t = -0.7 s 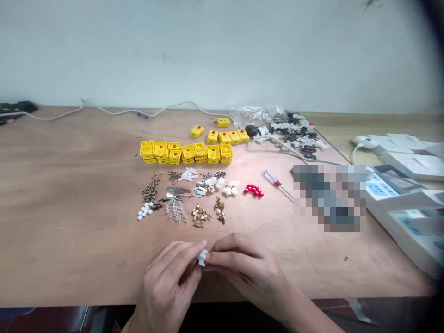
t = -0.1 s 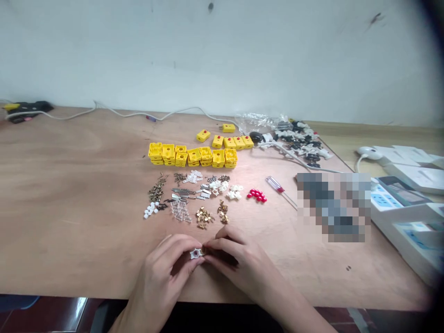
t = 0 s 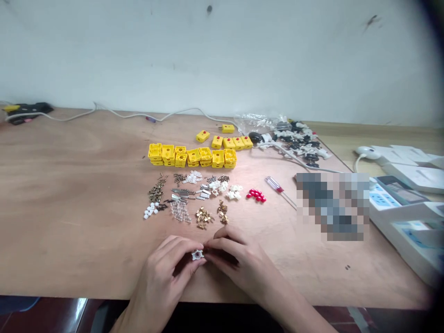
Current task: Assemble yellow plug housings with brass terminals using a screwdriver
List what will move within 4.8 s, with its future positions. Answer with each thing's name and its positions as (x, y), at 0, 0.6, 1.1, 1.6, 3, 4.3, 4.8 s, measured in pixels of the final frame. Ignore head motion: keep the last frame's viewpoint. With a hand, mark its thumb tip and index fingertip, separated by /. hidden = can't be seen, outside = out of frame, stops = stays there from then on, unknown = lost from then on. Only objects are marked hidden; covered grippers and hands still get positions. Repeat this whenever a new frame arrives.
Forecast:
white switch mechanism with red button: (198, 254) (200, 254) (205, 256) (206, 258) (203, 256) (208, 259) (209, 260)
left hand: (199, 253)/(204, 251) (199, 253)/(207, 249) (200, 254)/(212, 250) (202, 256)/(212, 250) (194, 255)/(201, 260) (198, 263)/(207, 267) (197, 263)/(205, 268)
right hand: (207, 252)/(204, 249) (217, 252)/(205, 240) (213, 265)/(207, 256) (211, 271)/(206, 259) (217, 257)/(199, 263) (216, 259)/(208, 261) (219, 256)/(208, 262)

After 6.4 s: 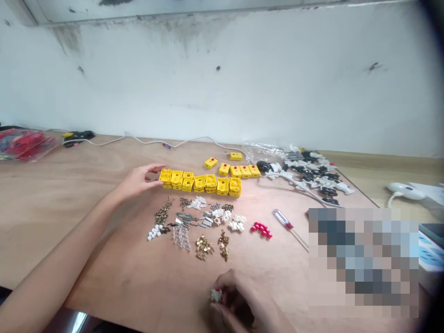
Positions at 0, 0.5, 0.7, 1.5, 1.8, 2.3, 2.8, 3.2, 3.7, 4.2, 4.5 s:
white switch mechanism with red button: (216, 295) (217, 290) (217, 290) (208, 291) (206, 292) stops
yellow plug housing half: (165, 174) (174, 255) (199, 290) stops
left hand: (168, 181)/(166, 167) (166, 257)/(179, 232) (196, 305)/(195, 275) (198, 305)/(200, 291) (198, 304)/(200, 291) (198, 303)/(201, 290) (198, 303)/(199, 291) (198, 302)/(200, 291) (198, 303)/(200, 290) (198, 303)/(201, 290) (195, 300)/(197, 286)
right hand: (221, 304)/(215, 298) (222, 300)/(217, 298) (222, 300)/(216, 294) (224, 299)/(209, 300) (222, 295)/(206, 300) (219, 294)/(207, 300) (217, 293)/(207, 307) (214, 300)/(204, 302) (215, 298)/(203, 304) (220, 294)/(204, 302) (220, 294)/(203, 295)

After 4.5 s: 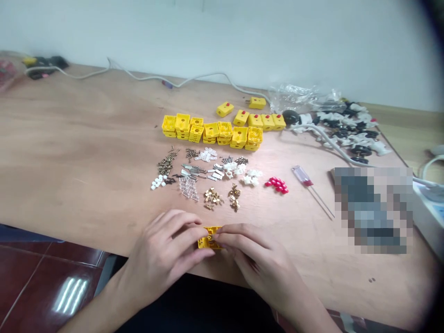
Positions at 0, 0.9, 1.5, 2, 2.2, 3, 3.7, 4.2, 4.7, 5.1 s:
flat metal plug prong: hidden hidden hidden hidden (229, 230) (228, 240) hidden hidden (229, 238) (227, 238)
left hand: (205, 243)/(207, 232) (204, 175)/(206, 180) (208, 173)/(208, 178) (234, 236)/(241, 240) (222, 248)/(226, 235) (215, 246)/(226, 235) (215, 243)/(224, 234) (216, 244)/(223, 234) stops
right hand: (230, 239)/(213, 240) (225, 242)/(215, 238) (243, 225)/(234, 214) (250, 245)/(242, 243) (249, 237)/(234, 233) (244, 246)/(226, 239) (240, 252)/(218, 243) (234, 253)/(222, 252) (240, 243)/(227, 238) (242, 249)/(225, 242)

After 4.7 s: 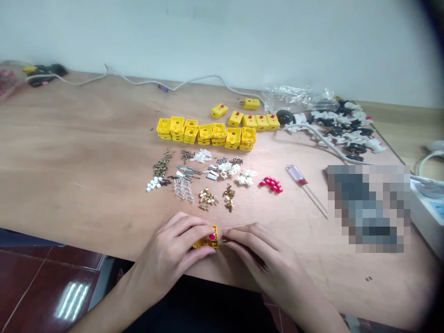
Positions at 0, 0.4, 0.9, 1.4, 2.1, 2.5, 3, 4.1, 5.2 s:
left hand: (212, 248)/(217, 235) (212, 247)/(218, 234) (210, 247)/(222, 236) (211, 245)/(223, 238) (212, 248)/(223, 237) (212, 248)/(224, 238) (213, 248)/(223, 238) (180, 167)/(182, 170) (179, 169)/(184, 173)
right hand: (234, 243)/(221, 238) (234, 249)/(218, 242) (237, 245)/(218, 242) (243, 258)/(218, 250) (239, 247)/(219, 244) (238, 253)/(220, 247) (236, 254)/(218, 253) (254, 245)/(232, 238) (252, 242)/(229, 239)

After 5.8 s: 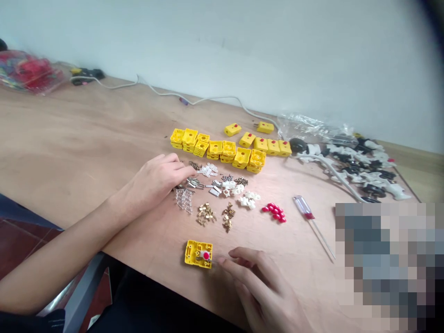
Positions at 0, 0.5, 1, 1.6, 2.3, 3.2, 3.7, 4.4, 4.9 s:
left hand: (183, 175)/(191, 177) (192, 225)/(209, 238) (197, 251)/(212, 246) (199, 261)/(211, 259) (195, 252)/(203, 252) (195, 254)/(205, 257) (174, 213)/(183, 211) (170, 179)/(170, 179) (170, 180)/(171, 181)
right hand: (245, 270)/(220, 261) (242, 278)/(231, 265) (243, 269)/(223, 273) (223, 264)/(212, 260) (227, 255)/(213, 255) (232, 262)/(212, 262) (230, 262)/(208, 256) (226, 259)/(209, 258) (226, 261)/(208, 259)

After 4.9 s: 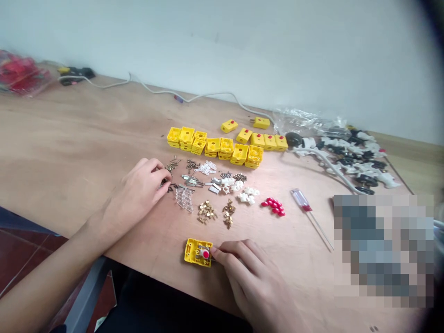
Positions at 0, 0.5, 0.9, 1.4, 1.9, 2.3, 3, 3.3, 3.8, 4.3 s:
left hand: (170, 180)/(170, 181) (192, 246)/(196, 253) (194, 241)/(199, 251) (189, 239)/(197, 249) (152, 181)/(158, 182) (153, 180)/(167, 184) (166, 182)/(167, 184) (171, 235)/(175, 242) (191, 260)/(203, 261) (190, 254)/(200, 255)

